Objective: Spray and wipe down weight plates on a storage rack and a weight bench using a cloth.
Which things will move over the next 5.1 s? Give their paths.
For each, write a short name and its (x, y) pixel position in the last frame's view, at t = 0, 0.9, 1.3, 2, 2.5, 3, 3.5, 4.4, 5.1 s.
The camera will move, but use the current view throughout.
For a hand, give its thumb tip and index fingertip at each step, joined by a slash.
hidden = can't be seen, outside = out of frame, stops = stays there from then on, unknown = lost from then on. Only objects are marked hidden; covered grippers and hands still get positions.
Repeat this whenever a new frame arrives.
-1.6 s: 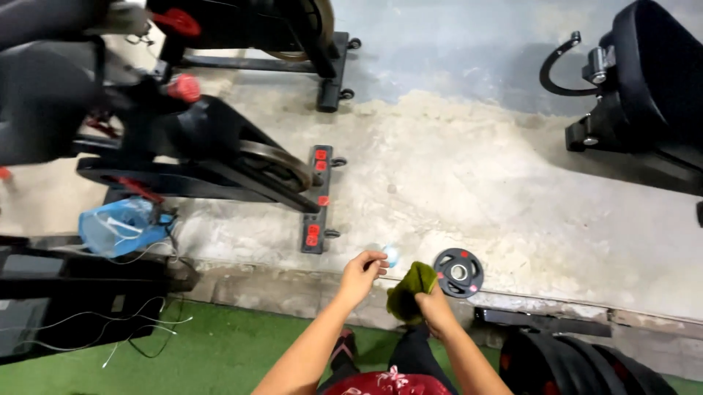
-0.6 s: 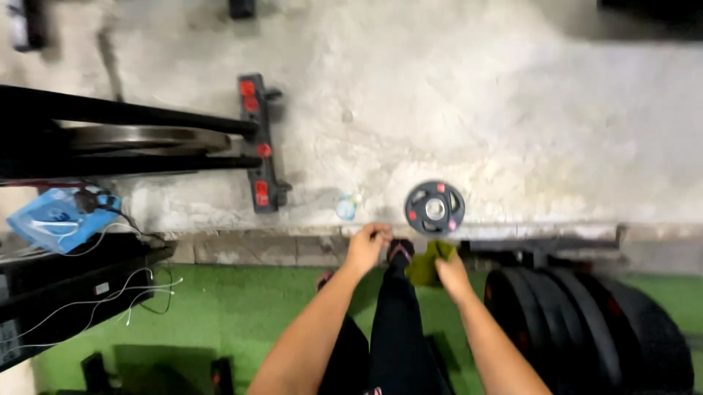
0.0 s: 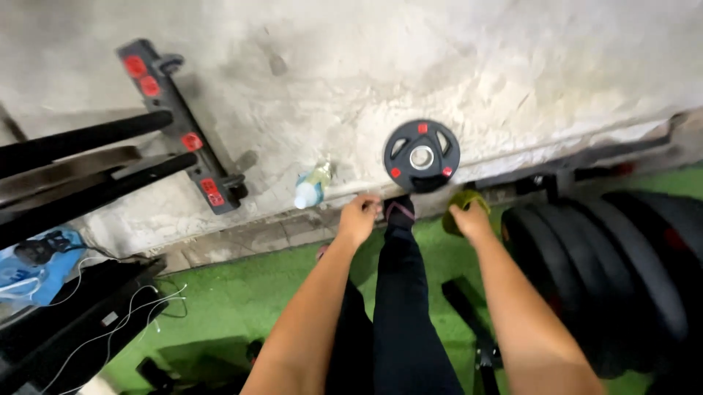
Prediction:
small black weight plate with red labels: (422, 157) (452, 169) (446, 187) (416, 334) outside outside outside outside outside
olive green cloth: (464, 211) (443, 213) (439, 222) outside outside outside outside outside outside
left hand: (374, 206)/(378, 202) (396, 192)/(398, 189) (396, 217)/(396, 214) (393, 333)/(400, 355) outside outside outside outside outside
right hand: (452, 207)/(466, 202) (453, 195)/(459, 190) (455, 199)/(462, 194) outside outside outside outside outside outside

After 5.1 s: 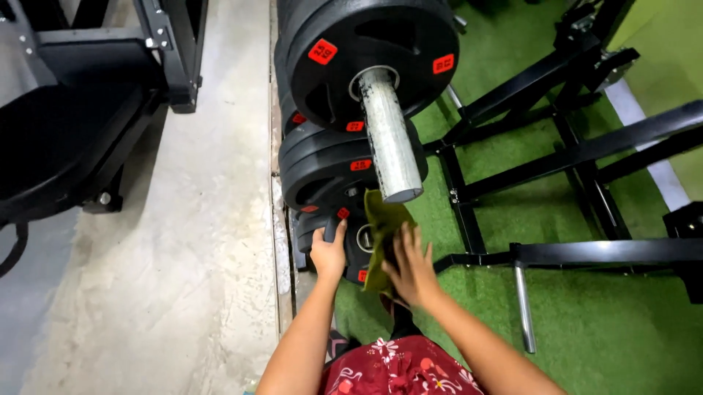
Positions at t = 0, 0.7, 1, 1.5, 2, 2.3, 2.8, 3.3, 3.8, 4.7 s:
small black weight plate with red labels: (368, 239) (374, 238) (377, 230) (370, 225) (373, 222) (376, 222) (373, 222) (377, 221) stops
olive green cloth: (386, 236) (404, 248) (406, 231) (398, 231) (434, 194) (380, 195) (386, 213) (377, 201) (369, 192) (398, 215)
left hand: (342, 221)/(332, 230) (360, 205)/(335, 215) (359, 202)/(340, 215) (346, 222)/(336, 231) (350, 217)/(336, 228) (357, 217)/(340, 226) (350, 220)/(335, 229) (332, 228)/(337, 231) (335, 230)/(339, 233) (344, 223)/(336, 230)
right hand: (383, 268)/(396, 234) (413, 221)/(406, 231) (410, 212)/(401, 215) (416, 207)/(406, 213) (427, 238)/(418, 217) (377, 223)/(374, 196) (386, 263)/(372, 239) (367, 232)/(360, 215) (355, 218)/(345, 193) (422, 245)/(412, 219)

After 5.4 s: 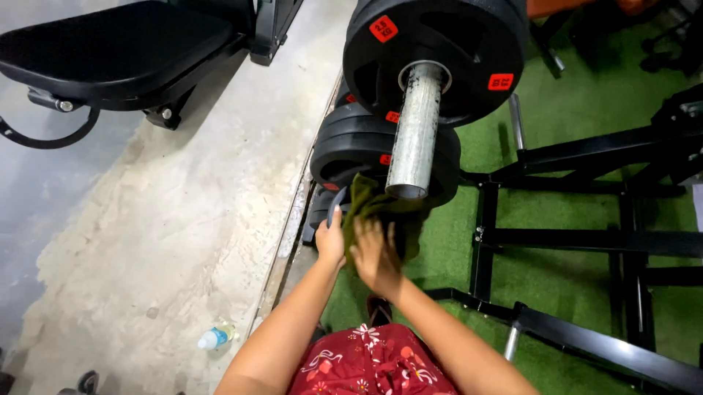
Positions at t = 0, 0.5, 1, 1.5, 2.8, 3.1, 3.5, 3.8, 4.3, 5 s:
small black weight plate with red labels: (370, 227) (366, 225) (372, 224) (374, 243) (366, 246) (366, 241) (363, 234) (365, 230) (374, 231) (379, 227)
olive green cloth: (383, 219) (374, 235) (412, 259) hidden (401, 241) (401, 241) (392, 235) (435, 257) (404, 226) (417, 226)
left hand: (336, 207)/(342, 216) (330, 210)/(339, 220) (335, 211)/(331, 213) (320, 219)/(340, 223) (336, 223)/(332, 199) (332, 212)/(323, 199) (337, 225)/(334, 227) (338, 221)/(330, 225) (349, 219)/(328, 223) (354, 215)/(334, 223)
right hand: (354, 247)/(363, 219) (405, 271)/(385, 266) (423, 221)/(416, 219) (406, 241)/(407, 229) (393, 277)/(383, 274) (390, 268)/(379, 265) (390, 279)/(373, 259) (441, 240)/(439, 230) (386, 259)/(399, 241) (418, 269)/(412, 243)

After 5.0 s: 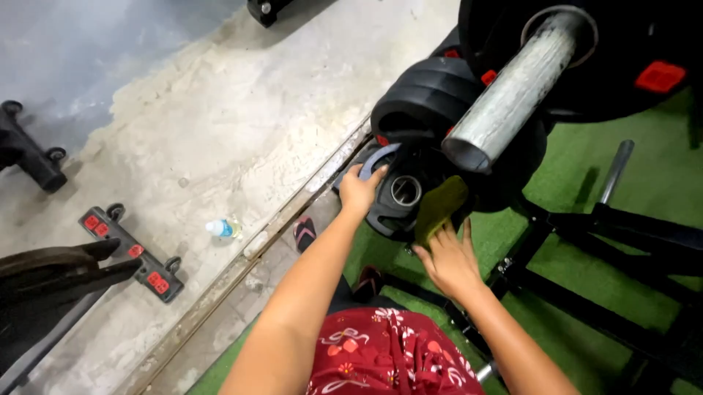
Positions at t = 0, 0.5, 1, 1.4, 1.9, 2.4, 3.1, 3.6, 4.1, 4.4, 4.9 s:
olive green cloth: (439, 208) (425, 179) (426, 188) (420, 166) (414, 163) (408, 185) (419, 161) (404, 197) (390, 174) (407, 165) (408, 203)
left hand: (386, 169)/(365, 169) (384, 170)/(364, 168) (384, 170)/(364, 169) (387, 171)/(365, 169) (386, 172)/(364, 169) (374, 165)/(370, 174) (361, 162)/(373, 174) (361, 158)/(380, 169) (346, 155)/(378, 166) (369, 168)/(373, 174) (372, 166)/(373, 175)
right hand: (417, 248)/(426, 223) (408, 206)/(423, 194) (414, 217)/(430, 208) (397, 192)/(413, 194) (396, 188)/(406, 189) (390, 219)/(392, 207) (385, 176)/(392, 158) (384, 242)/(383, 230) (359, 212)/(366, 191) (394, 200)/(400, 187) (409, 254)/(410, 245)

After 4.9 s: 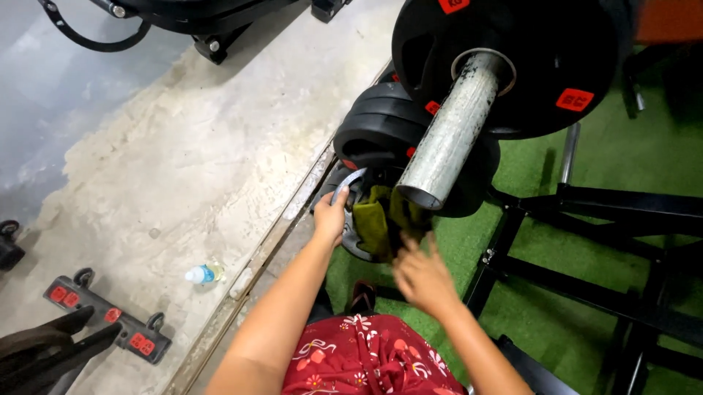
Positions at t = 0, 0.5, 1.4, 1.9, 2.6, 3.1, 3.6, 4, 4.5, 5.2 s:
small black weight plate with red labels: (377, 215) (378, 215) (377, 219) (377, 218) (369, 218) (361, 223) (354, 259) (402, 238) (453, 178) (499, 123)
olive green cloth: (387, 219) (393, 227) (393, 230) (401, 238) (387, 275) (387, 282) (365, 322) (410, 311) (446, 273) (477, 237)
left hand: (346, 187)/(348, 195) (348, 189)/(346, 196) (346, 191)/(346, 199) (346, 192)/(345, 199) (342, 194)/(326, 195) (331, 198)/(325, 197) (318, 221)/(318, 215) (315, 193)/(322, 170) (390, 119)/(390, 113) (442, 68)/outside
right hand: (396, 270)/(395, 260) (419, 258)/(418, 244) (377, 287)/(365, 262) (441, 269)/(437, 258) (409, 228)/(406, 223) (389, 242)/(391, 237) (378, 301)/(400, 280) (446, 288)/(478, 266) (494, 231)/(525, 208) (547, 167)/(637, 115)

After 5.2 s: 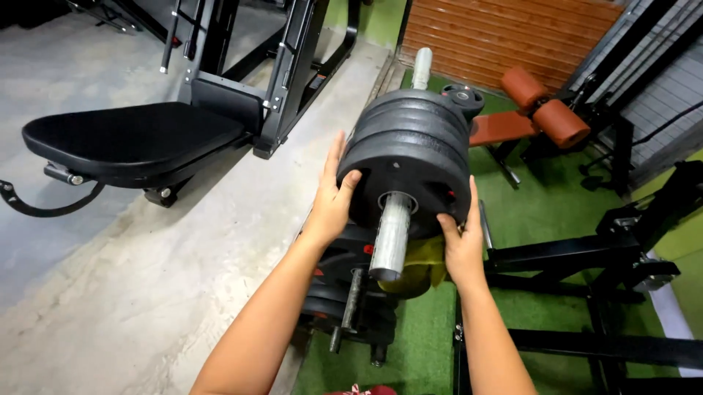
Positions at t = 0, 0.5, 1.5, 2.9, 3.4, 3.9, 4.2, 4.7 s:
small black weight plate with red labels: (402, 193) (391, 181) (389, 218) stops
olive green cloth: (415, 268) (416, 261) (277, 365) (170, 365) (165, 372) (162, 387) (150, 384) (178, 374)
clear spray bottle with blue label: outside outside outside outside (172, 335) (181, 353) (172, 375) outside
left hand: (361, 171)/(341, 136) (347, 157)/(341, 129) (263, 349)/(266, 350) (165, 372)/(159, 376) (157, 386)/(159, 388) outside outside/(152, 390) outside/(189, 393)
right hand: (437, 212)/(470, 176) (429, 203)/(461, 169) (284, 352)/(277, 327) (191, 347)/(180, 348) (179, 339)/(164, 345) (178, 358)/(172, 352) (159, 369)/(160, 358) outside

